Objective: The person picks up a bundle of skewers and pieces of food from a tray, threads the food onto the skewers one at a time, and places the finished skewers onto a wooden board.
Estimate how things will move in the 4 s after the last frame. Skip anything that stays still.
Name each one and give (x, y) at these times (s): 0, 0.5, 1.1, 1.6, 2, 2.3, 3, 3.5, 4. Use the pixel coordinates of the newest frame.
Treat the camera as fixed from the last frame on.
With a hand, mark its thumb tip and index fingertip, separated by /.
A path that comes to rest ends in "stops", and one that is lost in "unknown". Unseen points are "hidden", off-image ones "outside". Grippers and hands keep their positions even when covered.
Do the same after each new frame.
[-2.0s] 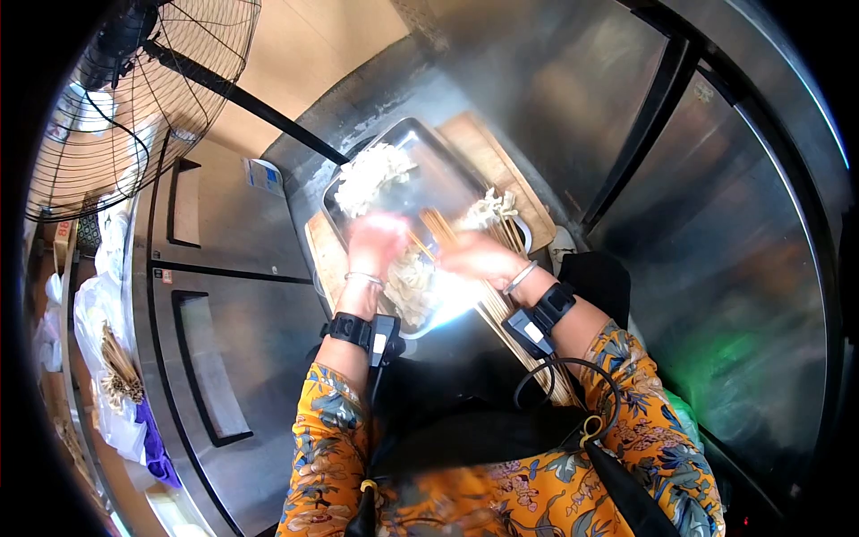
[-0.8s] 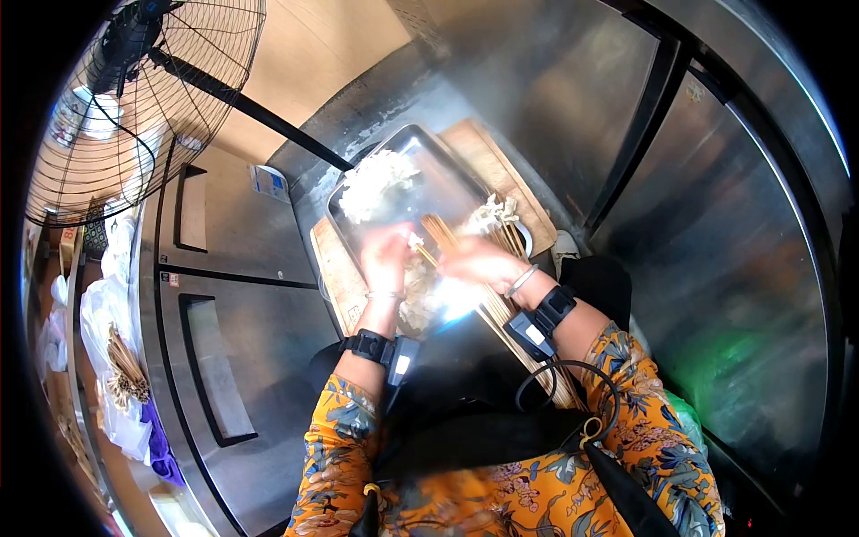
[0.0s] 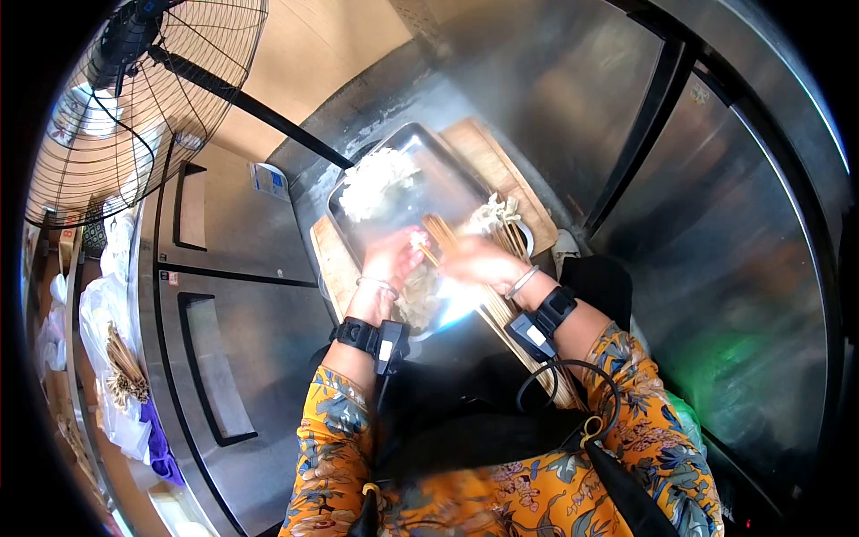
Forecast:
left hand: (408, 230)/(416, 229) (422, 238)/(425, 235) (422, 231)/(424, 232) (412, 239)/(409, 229) (411, 243)/(413, 235) (433, 288)/(420, 278) (397, 246)/(400, 242) (393, 232)/(398, 229) (399, 231)/(405, 229)
right hand: (443, 265)/(445, 272) (443, 257)/(440, 251) (438, 264)/(436, 263) (441, 260)/(439, 263) (446, 262)/(443, 264) (444, 265)/(443, 263) (443, 269)/(444, 274) stops

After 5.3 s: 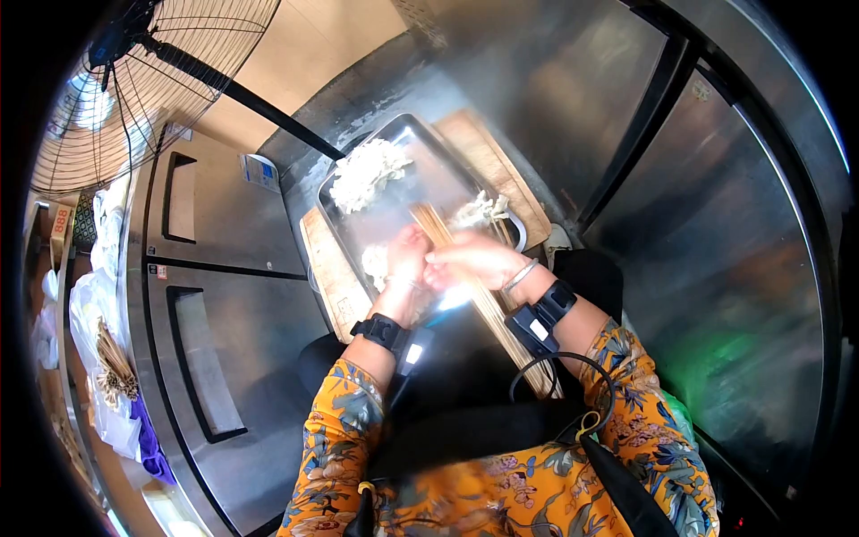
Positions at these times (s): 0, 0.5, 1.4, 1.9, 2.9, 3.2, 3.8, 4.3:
pale food strip: hidden hidden hidden hidden hidden hidden (387, 245) (388, 222)
left hand: (427, 230)/(433, 227) (409, 228)/(414, 229) (406, 229)/(402, 215) (402, 254)/(400, 247) (396, 271)/(398, 265) (401, 282)/(404, 277) (388, 248)/(390, 242) (384, 228)/(388, 218)
right hand: (434, 254)/(425, 254) (428, 261)/(426, 266) (431, 261)/(431, 260) (434, 256)/(435, 262) (430, 263)/(432, 262) (429, 263)/(433, 261) (433, 262)/(437, 271) (428, 269)/(428, 267)

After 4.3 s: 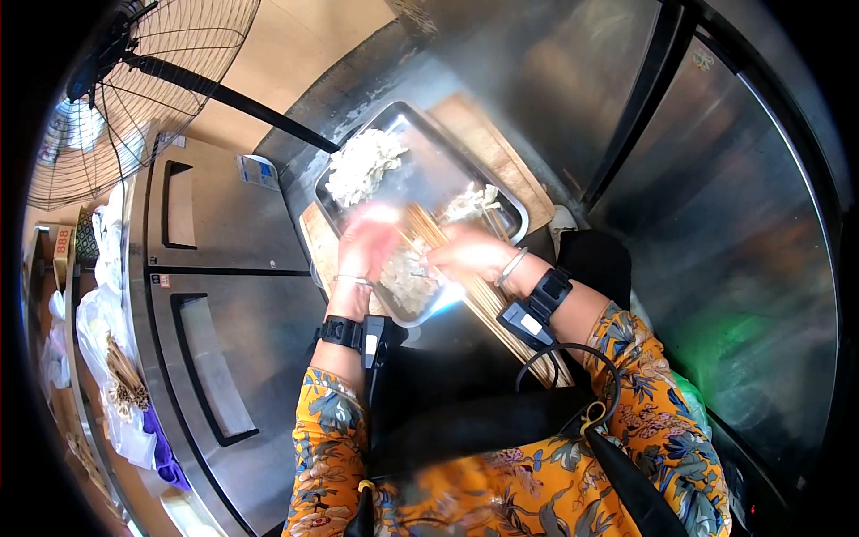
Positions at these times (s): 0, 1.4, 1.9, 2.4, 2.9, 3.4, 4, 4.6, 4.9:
pale food strip: (384, 213) (382, 216) (387, 219) (380, 215) (380, 214) (379, 215) (378, 216) (391, 220) (404, 229)

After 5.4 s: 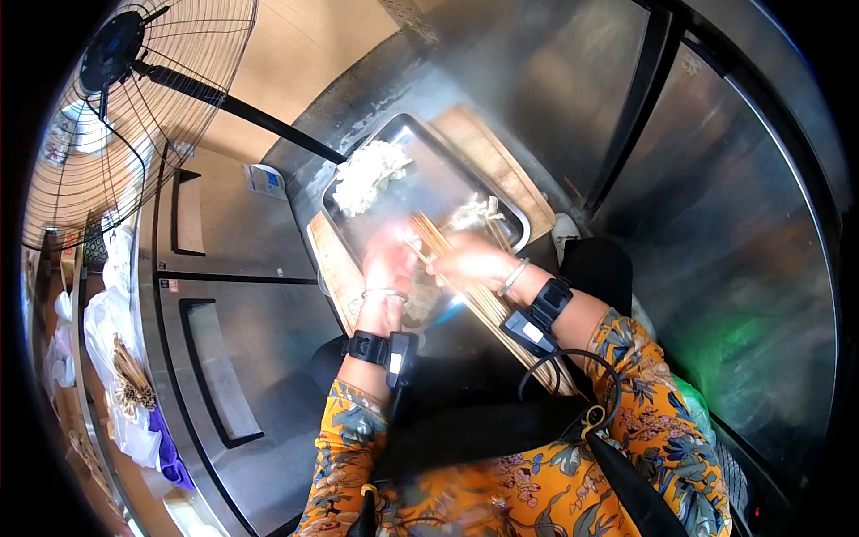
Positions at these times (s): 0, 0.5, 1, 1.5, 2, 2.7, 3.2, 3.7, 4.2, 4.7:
left hand: (398, 230)/(401, 225) (412, 241)/(418, 236) (426, 236)/(426, 230) (402, 231)/(412, 235) (400, 238)/(398, 230) (422, 299)/(434, 281) (419, 292)/(425, 280) (380, 246)/(385, 242) (379, 236)/(384, 230) (384, 236)/(384, 232)

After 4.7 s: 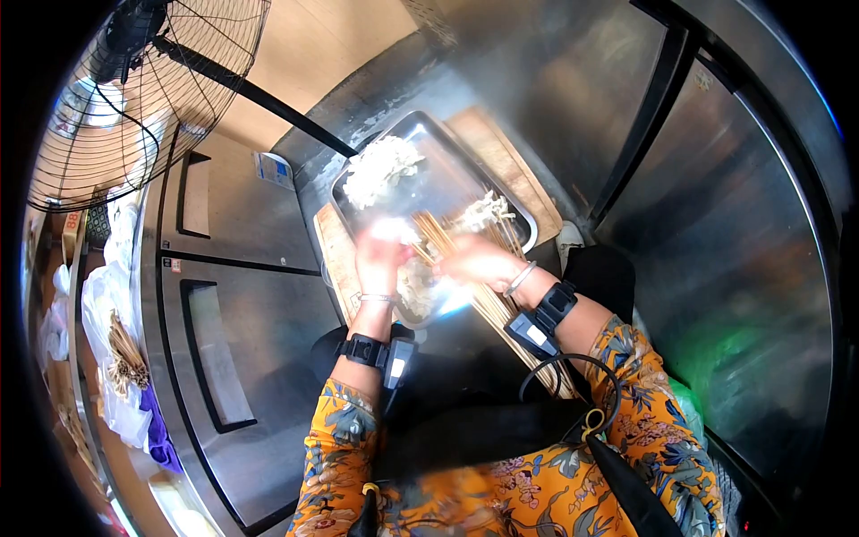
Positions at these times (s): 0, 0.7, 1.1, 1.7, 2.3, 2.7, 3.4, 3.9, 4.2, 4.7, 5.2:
pale food strip: (397, 232) (406, 236) (408, 237) (410, 232) (429, 235) hidden hidden hidden hidden hidden hidden
left hand: (394, 229)/(394, 225) (398, 223)/(407, 220) (400, 228)/(409, 221) (401, 228)/(400, 219) (422, 233)/(418, 224) (441, 234)/(442, 226) (411, 228)/(417, 230) (405, 234)/(404, 227) (403, 234)/(402, 228) (402, 236)/(405, 231) (411, 275)/(416, 264)
right hand: (437, 268)/(442, 269) (440, 267)/(443, 266) (439, 267)/(444, 268) (441, 265)/(445, 264) (444, 256)/(446, 258) (437, 256)/(427, 250) (433, 264)/(430, 264) (438, 263)/(435, 265) (435, 264)/(436, 265) (445, 260)/(444, 257) (447, 263)/(442, 256)

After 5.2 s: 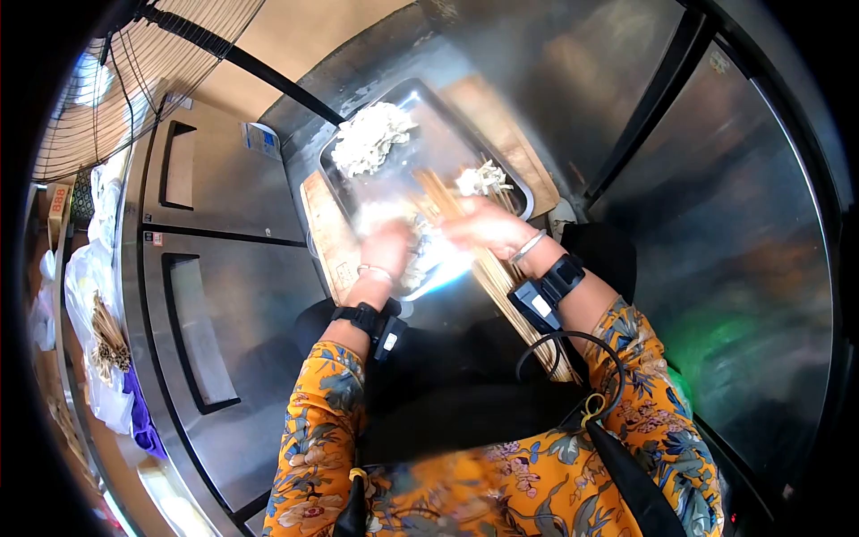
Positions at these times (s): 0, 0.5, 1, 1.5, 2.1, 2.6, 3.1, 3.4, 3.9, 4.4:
pale food strip: hidden (375, 207) (388, 186) (396, 198) (409, 204) hidden hidden hidden hidden hidden
left hand: (400, 245)/(406, 234) (378, 211)/(380, 208) (386, 190)/(391, 186) (392, 196)/(393, 194) (396, 196)/(405, 192) (416, 202)/(419, 196) (401, 193)/(407, 196) (399, 200)/(403, 199) (393, 202)/(390, 187) (407, 243)/(401, 241)

